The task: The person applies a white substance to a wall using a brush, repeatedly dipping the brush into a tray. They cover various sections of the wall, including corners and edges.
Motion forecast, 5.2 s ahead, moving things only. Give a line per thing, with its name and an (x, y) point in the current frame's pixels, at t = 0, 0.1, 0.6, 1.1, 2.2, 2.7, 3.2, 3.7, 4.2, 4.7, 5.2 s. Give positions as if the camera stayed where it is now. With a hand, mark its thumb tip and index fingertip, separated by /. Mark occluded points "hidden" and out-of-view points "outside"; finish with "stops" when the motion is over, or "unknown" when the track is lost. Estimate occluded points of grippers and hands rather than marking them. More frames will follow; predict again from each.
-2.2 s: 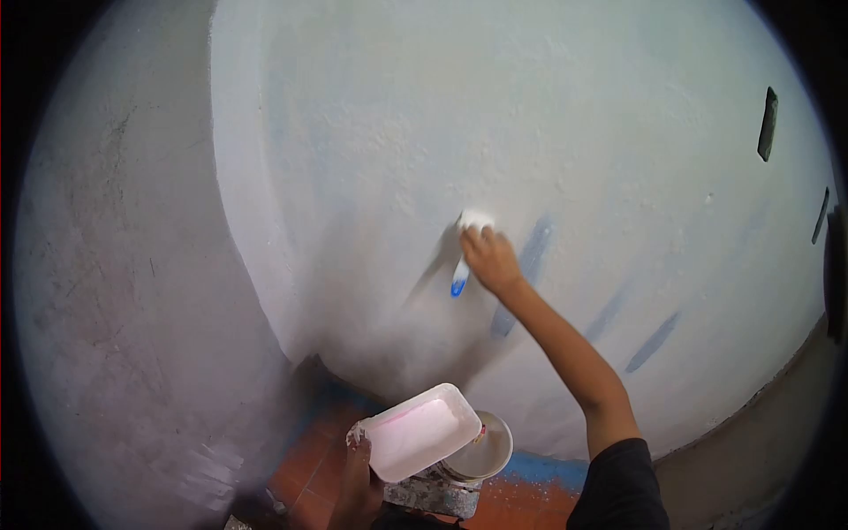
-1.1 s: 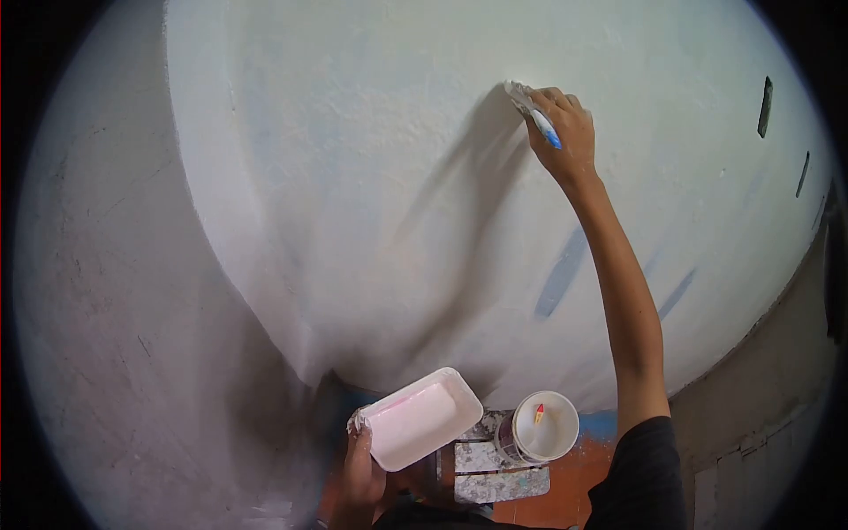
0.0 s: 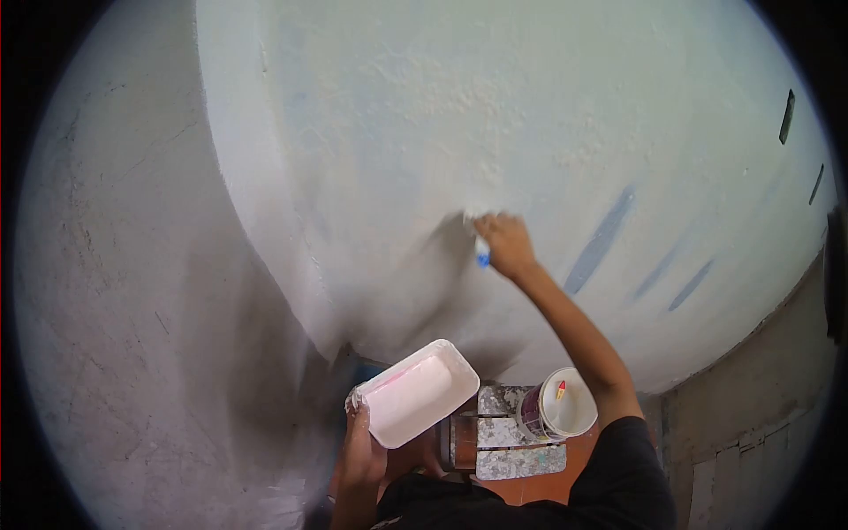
paintbrush with blue-tipped handle: (478, 237) (500, 168) (456, 246) (450, 177) (396, 66) (359, 216) (348, 186) (343, 94) (332, 111) (328, 236) (357, 265)
white rectangular paint tray: (417, 394) (417, 394) (416, 408) (373, 367) (313, 340) (316, 356) (306, 347) (300, 342) (293, 344) (288, 334) (321, 315)
left hand: (359, 403)/(372, 387) (356, 405)/(370, 389) (367, 430)/(376, 409) (318, 373)/(335, 360) (266, 344)/(279, 334) (267, 364)/(282, 353) (260, 354)/(274, 344) (256, 347)/(270, 338) (250, 351)/(262, 341) (245, 341)/(258, 331) (278, 317)/(287, 309)
right hand: (487, 240)/(476, 222) (500, 174)/(495, 153) (464, 245)/(451, 226) (461, 175)/(448, 153) (396, 67)/(389, 47) (368, 212)/(355, 197) (352, 183)/(341, 164) (349, 96)/(337, 75) (337, 112)/(325, 99) (337, 241)/(326, 225) (340, 271)/(348, 267)

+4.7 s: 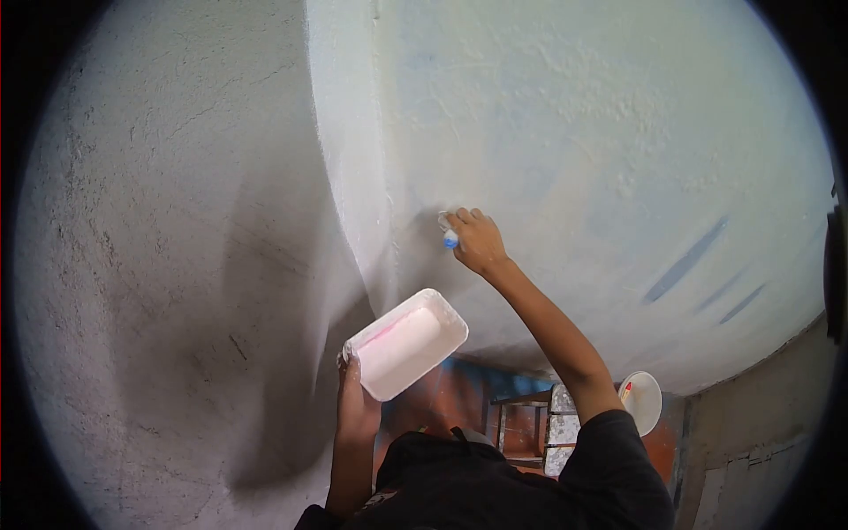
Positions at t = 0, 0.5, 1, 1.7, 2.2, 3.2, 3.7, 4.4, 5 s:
paintbrush with blue-tipped handle: (448, 229) (519, 280) (580, 296) (601, 263) (529, 139) (494, 191) (482, 224) (484, 209) (505, 184)
white rectangular paint tray: (407, 344) (457, 328) (512, 339) (499, 354) (437, 341) (417, 341) (407, 342) stops
left hand: (353, 355)/(364, 340) (408, 332)/(411, 318) (471, 350)/(463, 334) (444, 365)/(447, 348) (380, 351)/(387, 337) unknown
right hand: (457, 236)/(446, 217) (502, 286)/(504, 279) (563, 297)/(561, 291) (595, 253)/(593, 251) (537, 137)/(524, 114) (496, 193)/(486, 176) (489, 222)/(476, 203) (488, 209)/(480, 187) (510, 183)/(500, 159)

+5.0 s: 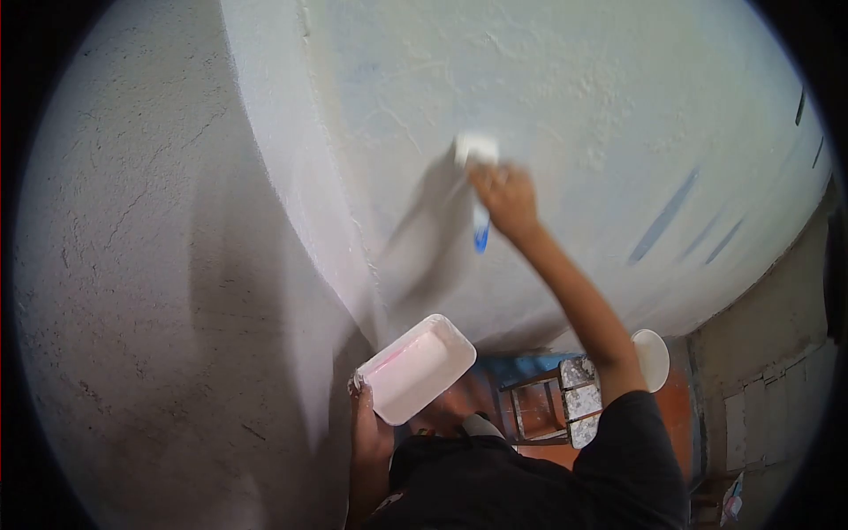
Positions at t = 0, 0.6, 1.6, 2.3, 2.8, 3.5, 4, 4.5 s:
paintbrush with blue-tipped handle: (478, 188) (509, 166) (505, 226) (520, 205) (501, 222) (467, 206) (457, 187) (476, 32)
right hand: (483, 186)/(469, 164) (515, 164)/(506, 141) (512, 224)/(500, 206) (525, 204)/(515, 183) (512, 221)/(497, 204) (474, 203)/(458, 192) (463, 184)/(447, 167) (485, 29)/(464, 1)

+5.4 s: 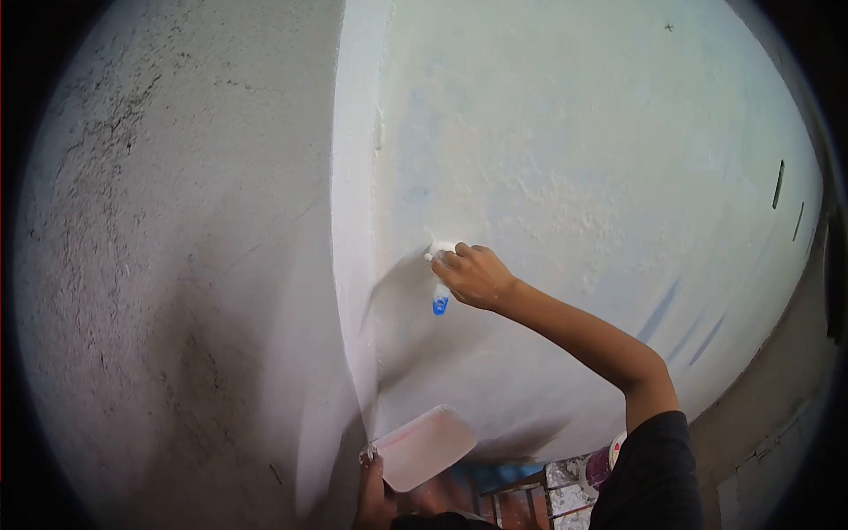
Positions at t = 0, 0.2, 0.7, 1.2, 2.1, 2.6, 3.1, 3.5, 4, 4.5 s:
paintbrush with blue-tipped handle: (441, 276) (457, 150) (407, 283) (397, 244) (394, 281) (399, 279) (409, 85) (383, 247) (392, 260) (430, 328)
right hand: (452, 278)/(439, 264) (455, 163)/(451, 151) (420, 278)/(406, 262) (407, 241)/(393, 224) (409, 288)/(398, 270) (409, 276)/(400, 262) (428, 80)/(413, 64) (399, 249)/(390, 235) (400, 258)/(388, 241) (413, 336)/(413, 327)

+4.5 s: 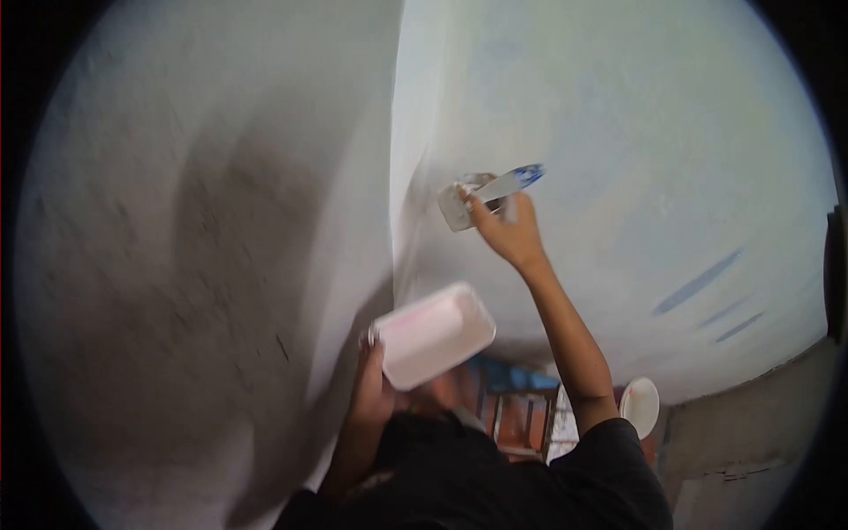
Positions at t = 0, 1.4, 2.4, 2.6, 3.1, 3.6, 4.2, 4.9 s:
paintbrush with blue-tipped handle: (488, 193) (606, 361) (655, 368) (674, 350) (772, 220) (727, 250) (744, 226) (720, 237)
white rectangular paint tray: (432, 335) (550, 372) (598, 383) (594, 380) (592, 375) (579, 373) (557, 393) (579, 421)
left hand: (379, 341)/(390, 328) (521, 375)/(512, 354) (577, 392)/(564, 370) (571, 389)/(560, 368) (564, 381)/(558, 363) (548, 373)/(546, 357) (524, 393)/(525, 380) (549, 436)/(544, 418)
right hand: (467, 198)/(468, 189) (592, 360)/(598, 344) (657, 361)/(655, 356) (676, 340)/(675, 335) (772, 213)/(780, 203) (727, 249)/(729, 235) (748, 230)/(752, 213) (721, 238)/(726, 220)

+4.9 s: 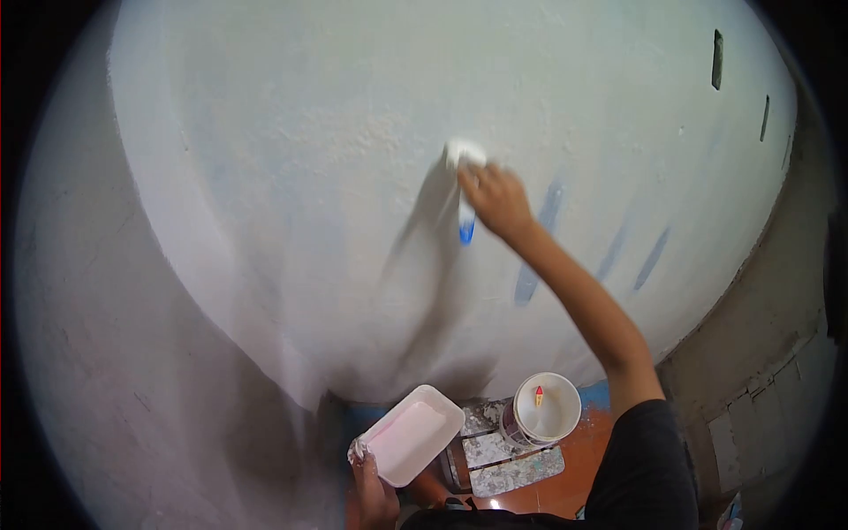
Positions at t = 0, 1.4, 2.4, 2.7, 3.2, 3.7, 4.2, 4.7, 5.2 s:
paintbrush with blue-tipped handle: (466, 187) (500, 14) (462, 79) (436, 292) (443, 127) (419, 207) (400, 284) (407, 20) (389, 167)
white rectangular paint tray: (411, 435) (385, 417) (372, 418) (359, 421) (360, 426) (355, 427) (349, 429) (354, 425) (348, 422)
left hand: (367, 452)/(366, 437) (339, 430)/(347, 420) (324, 426)/(338, 417) (316, 431)/(320, 418) (319, 436)/(321, 423) (313, 436)/(314, 423) (312, 441)/(311, 427) (310, 437)/(325, 426) (304, 430)/(315, 419)
right hand: (473, 186)/(460, 166) (496, 13)/(488, 1) (473, 83)/(458, 60) (444, 291)/(430, 279) (456, 128)/(437, 106) (422, 213)/(412, 197) (406, 284)/(393, 267) (408, 28)/(400, 14) (395, 175)/(380, 162)

